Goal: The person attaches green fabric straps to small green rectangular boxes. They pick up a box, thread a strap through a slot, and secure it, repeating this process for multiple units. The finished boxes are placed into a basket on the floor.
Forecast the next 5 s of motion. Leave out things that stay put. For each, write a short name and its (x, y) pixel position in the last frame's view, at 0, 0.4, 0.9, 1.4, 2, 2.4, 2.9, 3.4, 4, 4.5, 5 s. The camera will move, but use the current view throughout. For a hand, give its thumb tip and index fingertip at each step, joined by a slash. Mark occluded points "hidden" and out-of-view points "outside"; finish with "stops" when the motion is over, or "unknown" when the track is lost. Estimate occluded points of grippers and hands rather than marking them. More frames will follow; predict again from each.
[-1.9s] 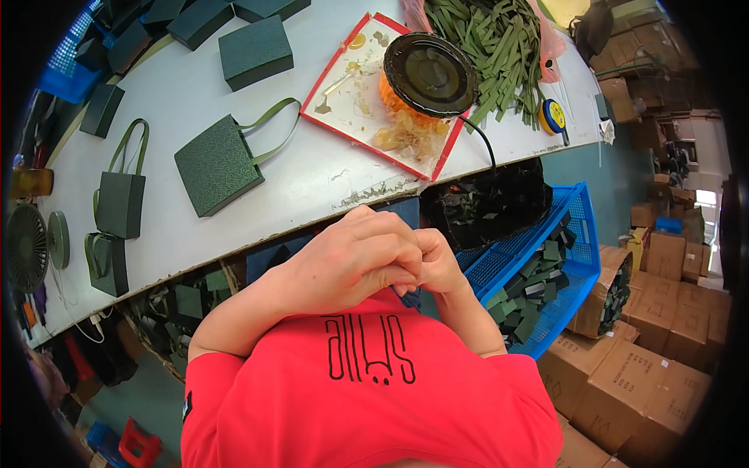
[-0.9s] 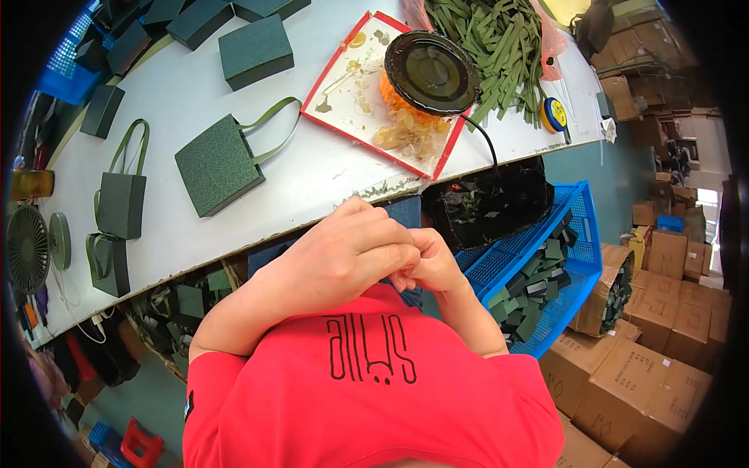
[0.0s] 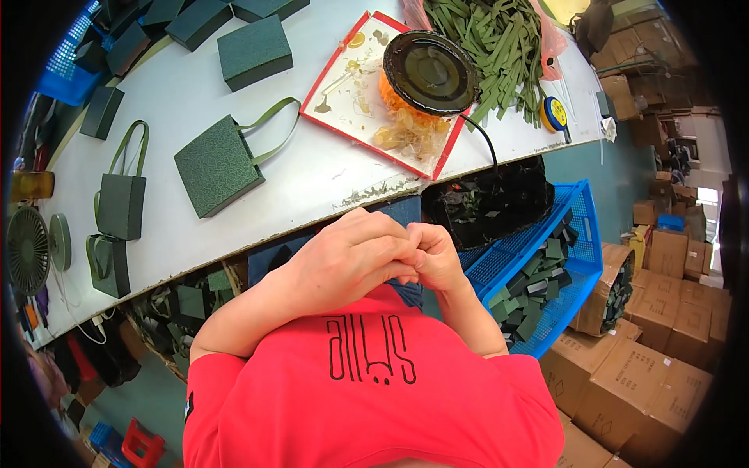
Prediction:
green box with strap handles: (219, 167) (219, 167) (219, 167) (205, 155) (243, 162) (238, 156) (250, 158) (264, 159) (273, 157) stops
green fabric strap: hidden hidden hidden hidden hidden hidden hidden (489, 99) (475, 155) (451, 130) (446, 123)
left hand: (402, 274)/(411, 258) (396, 268)/(408, 257) (402, 268)/(403, 264) (282, 164)/(278, 127) (235, 170)/(236, 139) (261, 188)/(223, 135) (269, 189)/(227, 143) (275, 190)/(239, 129) (282, 186)/(246, 120) stops
right hand: (413, 254)/(407, 262) (418, 247)/(406, 260) (448, 232)/(429, 236) (550, 179)/(535, 179) (515, 110)/(514, 99) (486, 121)/(481, 109) (480, 129)/(479, 119) (499, 103)/(501, 97) (487, 159)/(481, 146) (454, 125)/(448, 136) (446, 122)/(445, 136)

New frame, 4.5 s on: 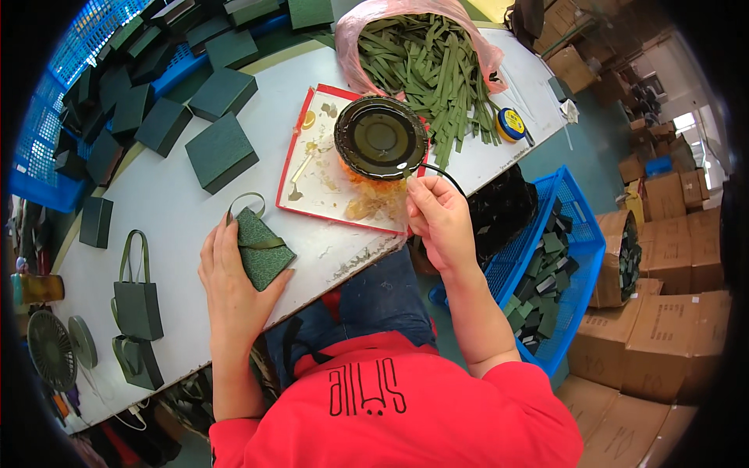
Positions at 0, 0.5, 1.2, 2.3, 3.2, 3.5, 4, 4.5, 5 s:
green box with strap handles: (263, 249) (263, 250) (279, 283) (289, 294) (278, 272) (302, 280) (285, 276) (280, 274) (289, 277)
green fabric strap: (412, 185) (407, 179) (332, 301) (330, 316) (329, 279) (362, 284) (397, 245) (390, 260) (382, 258)
left hand: (276, 273)/(233, 220) (277, 274)/(234, 220) (303, 322)/(272, 235) (305, 325)/(289, 251) (301, 307)/(263, 231) (320, 316)/(285, 255) (305, 310)/(260, 294) (297, 311)/(254, 296) (307, 311)/(263, 296)
right hand: (413, 180)/(412, 190) (406, 178)/(409, 190) (337, 305)/(347, 305) (331, 309)/(338, 319) (376, 280)/(365, 280) (372, 273)/(347, 268) (452, 214)/(432, 200) (443, 193)/(430, 195) (412, 181)/(403, 192)

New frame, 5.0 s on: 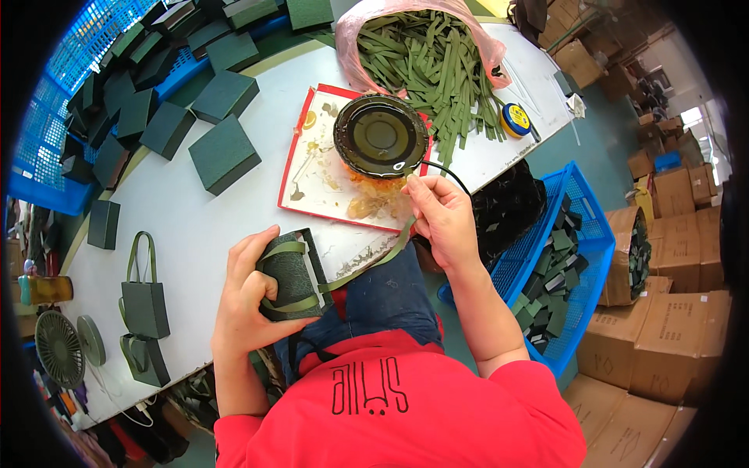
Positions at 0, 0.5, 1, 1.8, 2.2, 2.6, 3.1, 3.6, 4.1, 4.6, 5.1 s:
green box with strap handles: (291, 276) (291, 277) (294, 287) (308, 306) (313, 311) (294, 301) (306, 303) (332, 304) (144, 277) (137, 284) (130, 331)
green fabric strap: (384, 257) (385, 258) (389, 292) (380, 330) (385, 329) (359, 301) (355, 304) (356, 281) (170, 223) (150, 225) (113, 264)
green box with strap handles: (146, 359) (146, 359) (146, 359) (146, 359) (146, 359) (146, 359) (146, 359) (146, 359) (146, 359) (146, 359) (112, 325)
left hand: (310, 310)/(266, 295) (310, 311)/(266, 297) (312, 324)/(264, 297) (316, 343)/(273, 308) (316, 341)/(280, 312) (306, 335)/(266, 301) (312, 333)/(275, 305) (326, 343)/(298, 313) (172, 295)/(127, 287) (164, 317)/(122, 286) (127, 353)/(85, 344)
right hand: (413, 179)/(405, 190) (407, 174)/(406, 190) (397, 226)/(392, 234) (341, 276)/(352, 285) (342, 284)/(366, 288) (358, 253)/(346, 246) (349, 267)/(343, 265) (365, 268)/(358, 260) (405, 232)/(402, 242) (374, 256)/(367, 264) (362, 260)/(359, 266)

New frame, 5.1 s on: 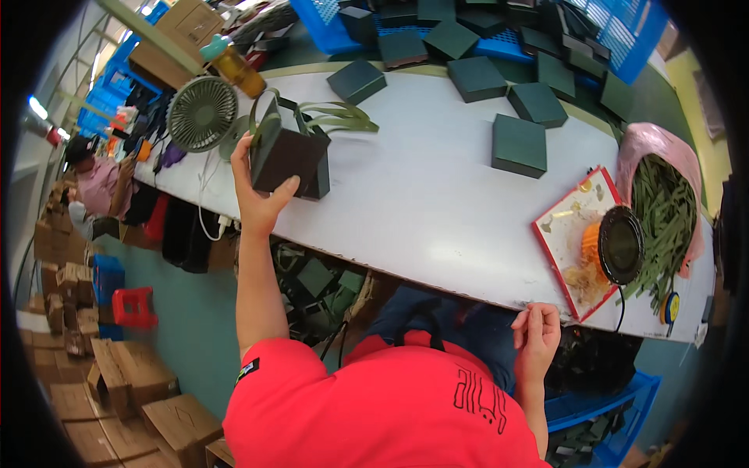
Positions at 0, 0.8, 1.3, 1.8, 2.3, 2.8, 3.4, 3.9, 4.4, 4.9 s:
green box with strap handles: (363, 175) (363, 175) (363, 175) (363, 175) (293, 175) hidden hidden hidden hidden hidden
green box with strap handles: (284, 150) (348, 205) (372, 234) (382, 237) (229, 212) (259, 277) hidden hidden hidden hidden
left hand: (295, 183)/(253, 135) (344, 253)/(337, 184) (355, 275)/(369, 220) (369, 276)/(385, 221) (232, 250)/(202, 195) (249, 286)/(248, 277) (305, 252)/(288, 249) (278, 257)/(293, 266) (258, 282)/(249, 284) (454, 166)/(458, 130)
right hand: (535, 308)/(529, 310) (515, 303)/(513, 303) (473, 270)/(468, 272) (470, 238)/(462, 247) (505, 264)/(502, 257) (516, 260)/(510, 259) (516, 255)/(510, 253) (528, 260)/(515, 270) (507, 280)/(507, 285) (547, 338)/(540, 334)

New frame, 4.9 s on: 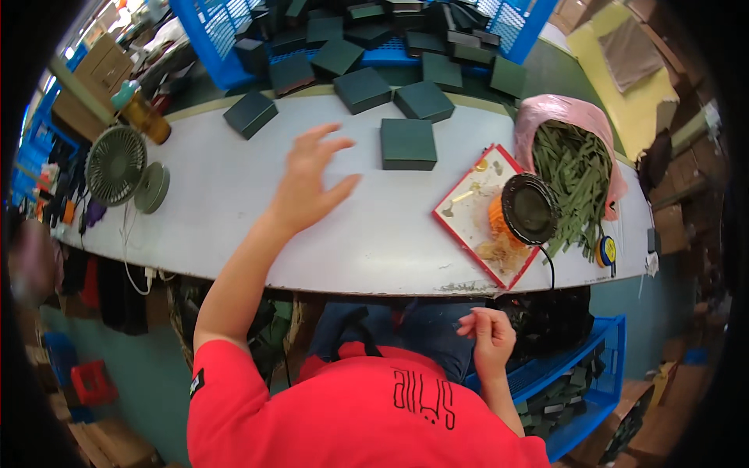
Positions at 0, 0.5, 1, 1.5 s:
plain green box: (407, 144) (399, 161) (348, 204) (373, 199)
left hand: (345, 177)/(342, 142) (390, 191)/(398, 137) (327, 207)/(345, 189) (428, 270)/(442, 242)
right hand: (481, 313)/(473, 312) (564, 301)/(559, 301) (566, 269)/(565, 255) (549, 289)/(549, 266)

